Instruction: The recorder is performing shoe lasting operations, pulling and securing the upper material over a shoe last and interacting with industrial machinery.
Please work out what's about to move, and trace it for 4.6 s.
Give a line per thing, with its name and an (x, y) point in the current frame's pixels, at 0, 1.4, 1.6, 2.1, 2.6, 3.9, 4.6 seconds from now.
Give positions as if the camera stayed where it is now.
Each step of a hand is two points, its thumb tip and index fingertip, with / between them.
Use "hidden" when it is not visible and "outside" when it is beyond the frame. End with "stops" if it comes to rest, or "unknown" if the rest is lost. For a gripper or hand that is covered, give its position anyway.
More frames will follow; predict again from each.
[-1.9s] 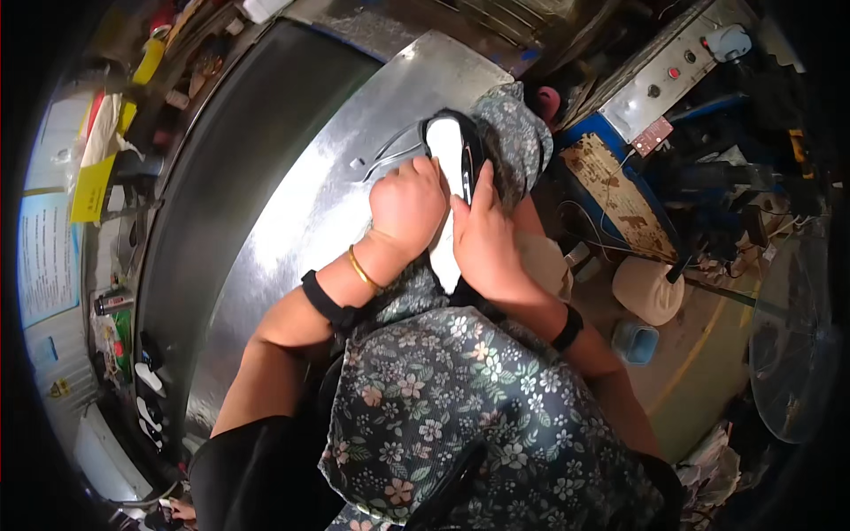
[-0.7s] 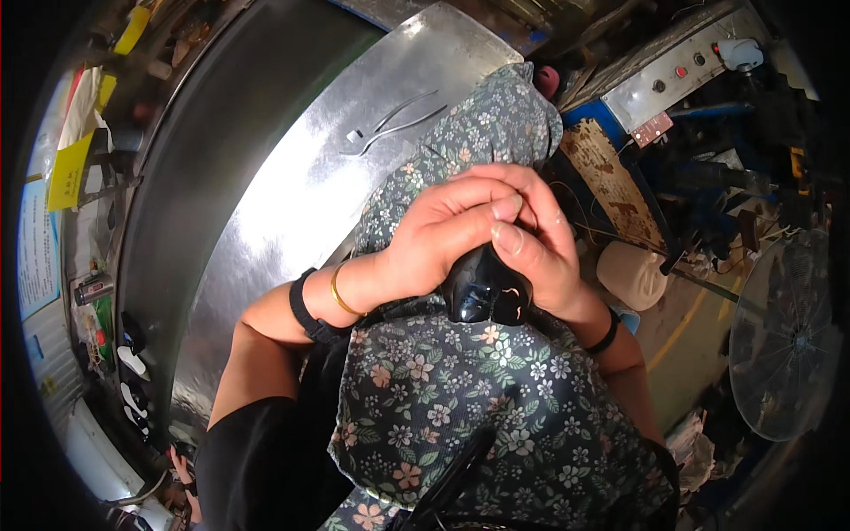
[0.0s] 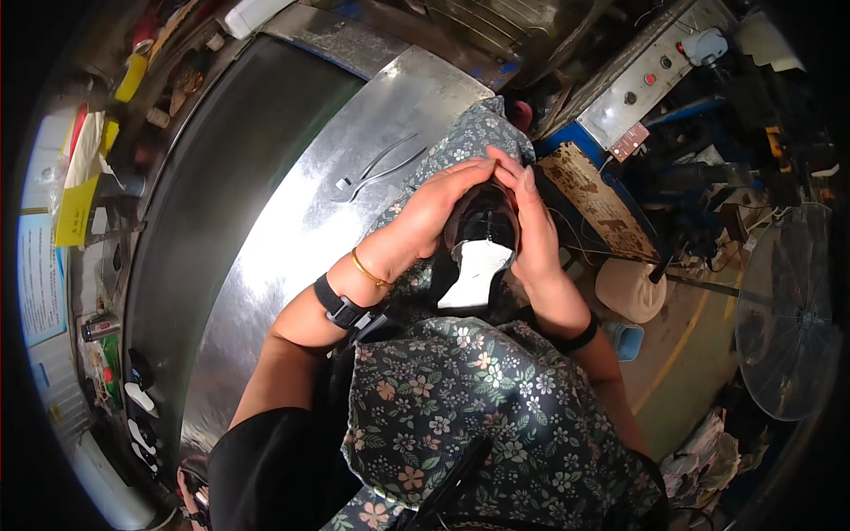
black shoe on last with white insole: (478, 252) (437, 246) (454, 237) (477, 240) (474, 244) (467, 243) (437, 247)
metal lasting pliers: (371, 173) (421, 70) (528, 84) (521, 225) (518, 238) (539, 257) (398, 128)
left hand: (487, 165)/(507, 170) (415, 160)/(440, 176) (436, 150)/(457, 165) (478, 149)/(494, 166) (474, 155)/(490, 171) (474, 187)/(469, 163) (392, 178)/(419, 173)
right hand: (525, 170)/(491, 152) (423, 103)/(424, 116) (526, 132)/(511, 149) (543, 264)/(516, 272) (524, 274)/(523, 279) (528, 297)/(520, 285) (471, 178)/(467, 168)

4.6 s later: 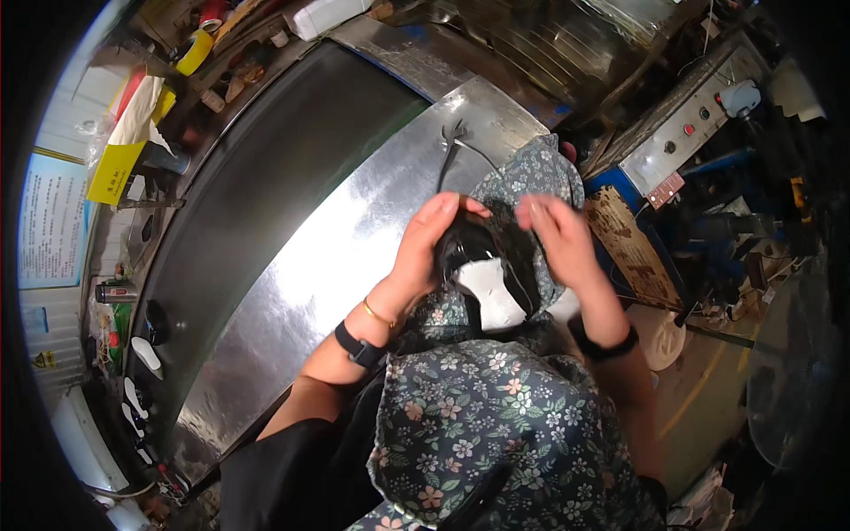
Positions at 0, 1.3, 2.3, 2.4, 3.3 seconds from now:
black shoe on last with white insole: (485, 276) (793, 239) (795, 215) (795, 209) (805, 209)
left hand: (451, 203)/(476, 202) (490, 266)/(495, 266) (488, 255)/(492, 257) stops
right hand: (523, 214)/(519, 204) (784, 248)/(798, 241) (777, 218)/(793, 215) (779, 214)/(795, 212) (790, 213)/(805, 209)

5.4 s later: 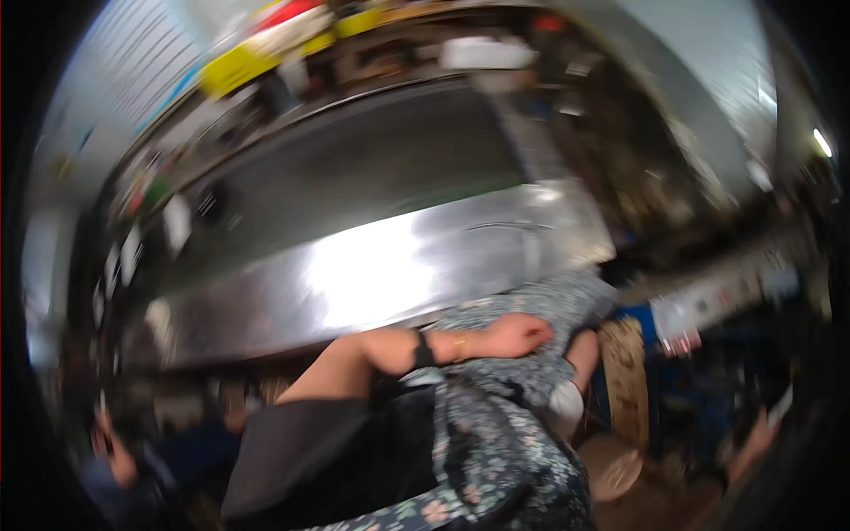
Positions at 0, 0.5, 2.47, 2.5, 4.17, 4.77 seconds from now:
black shoe on last with white insole: (776, 402) (586, 318) hidden hidden hidden hidden
black shoe on last with white insole: hidden hidden (534, 302) (552, 307) (539, 415) (545, 345)
left hand: (544, 338)/(547, 337) (597, 232)/(612, 253) (482, 376)/(509, 379) (492, 386)/(518, 390) (554, 422)/(576, 395) (569, 310)/(579, 285)
right hand: (762, 371)/(773, 375) (554, 372)/(600, 346) (574, 257)/(572, 237) (585, 260)/(589, 239) (520, 432)/(545, 390) (562, 356)/(558, 351)

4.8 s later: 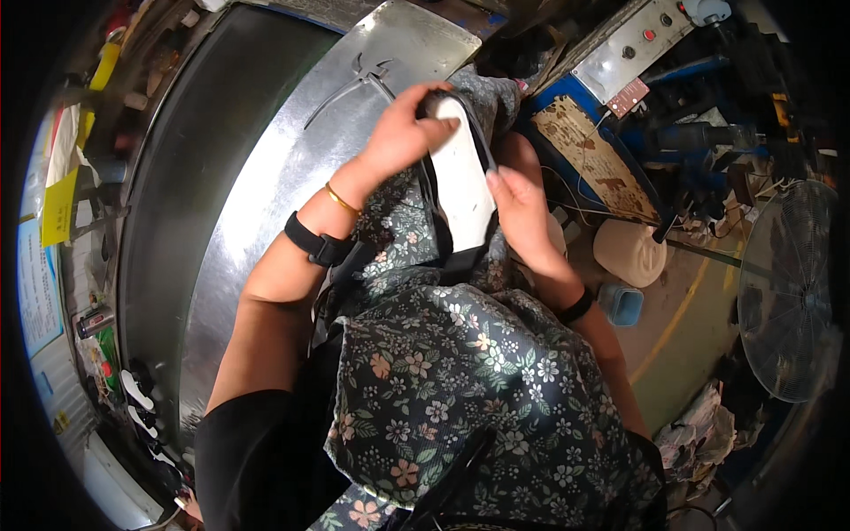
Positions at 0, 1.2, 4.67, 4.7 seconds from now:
metal lasting pliers: (359, 85) (359, 85) (471, 93) (469, 60)
black shoe on last with white insole: (458, 179) (421, 171) (422, 190) (416, 192)
left hand: (455, 125)/(450, 91) (406, 111)/(393, 124) (411, 164)/(419, 110) (393, 155)/(414, 110)
right hand: (488, 179)/(482, 175) (435, 163)/(456, 145) (458, 149)/(474, 158) (455, 121)/(471, 131)

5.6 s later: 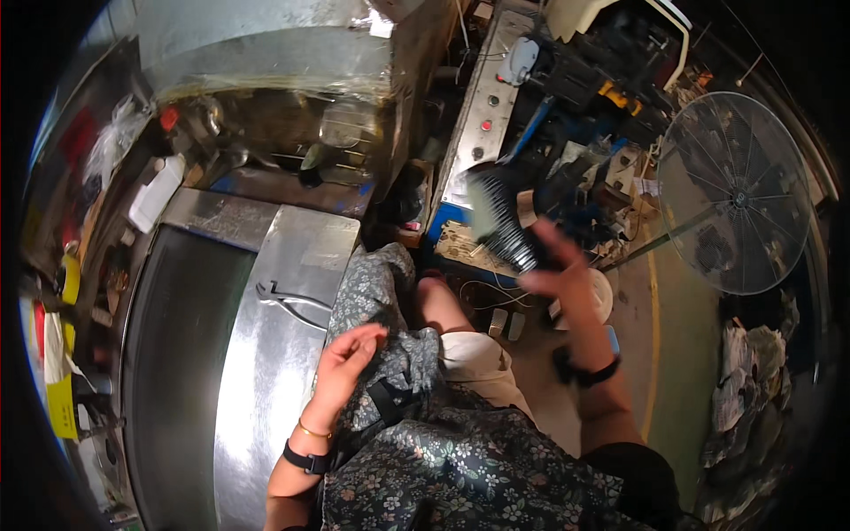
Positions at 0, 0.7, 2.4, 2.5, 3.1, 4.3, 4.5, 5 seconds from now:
black shoe on last with white insole: (505, 223) (616, 142) (617, 169) (617, 169) (613, 145) (619, 108) stops
left hand: (359, 345)/(366, 328) (347, 359)/(353, 355) (346, 365)/(349, 360) (346, 364)/(349, 359) (357, 352)/(360, 348) stops
right hand: (519, 282)/(531, 225) (598, 173)/(616, 142) (481, 221)/(484, 212) (494, 218)/(497, 210) (594, 170)/(615, 150) (606, 123)/(620, 106) stops

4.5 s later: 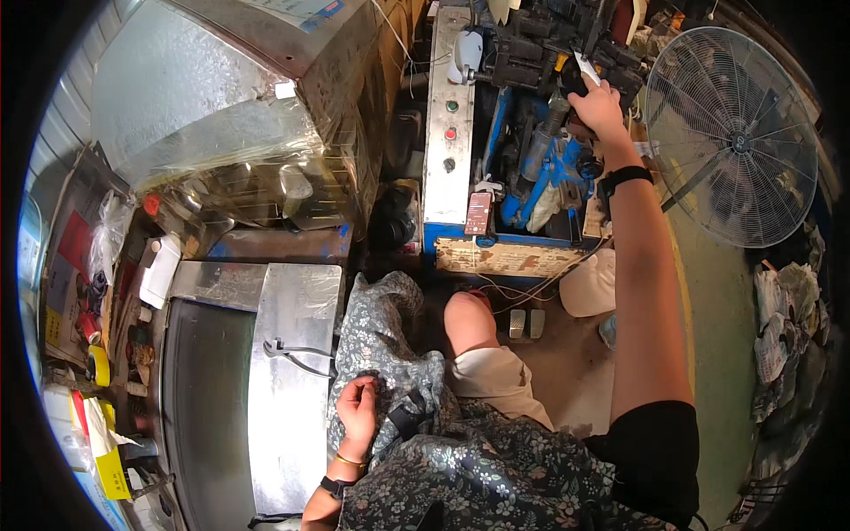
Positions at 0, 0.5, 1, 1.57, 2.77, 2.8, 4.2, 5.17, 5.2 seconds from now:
black shoe on last with white insole: (583, 76) (586, 81) (587, 82) (589, 82) (464, 237) (436, 268) (377, 382) hidden hidden
black shoe on last with loose upper edges: (275, 523) (275, 523) (275, 523) (275, 523) (275, 523) (275, 523) (275, 523) outside outside
left hand: (368, 387)/(372, 382) (365, 390)/(369, 384) (360, 393)/(365, 387) (361, 392)/(365, 387) (355, 332)/(357, 309) (348, 308)/(350, 278) (326, 329)/(343, 326) outside outside
right hand: (573, 97)/(585, 74) (576, 99)/(588, 75) (575, 93)/(587, 70) (575, 94)/(588, 72) (472, 292)/(493, 240) (443, 327)/(461, 277) (405, 392)/(419, 392) (317, 233)/(320, 217) (319, 234)/(321, 218)

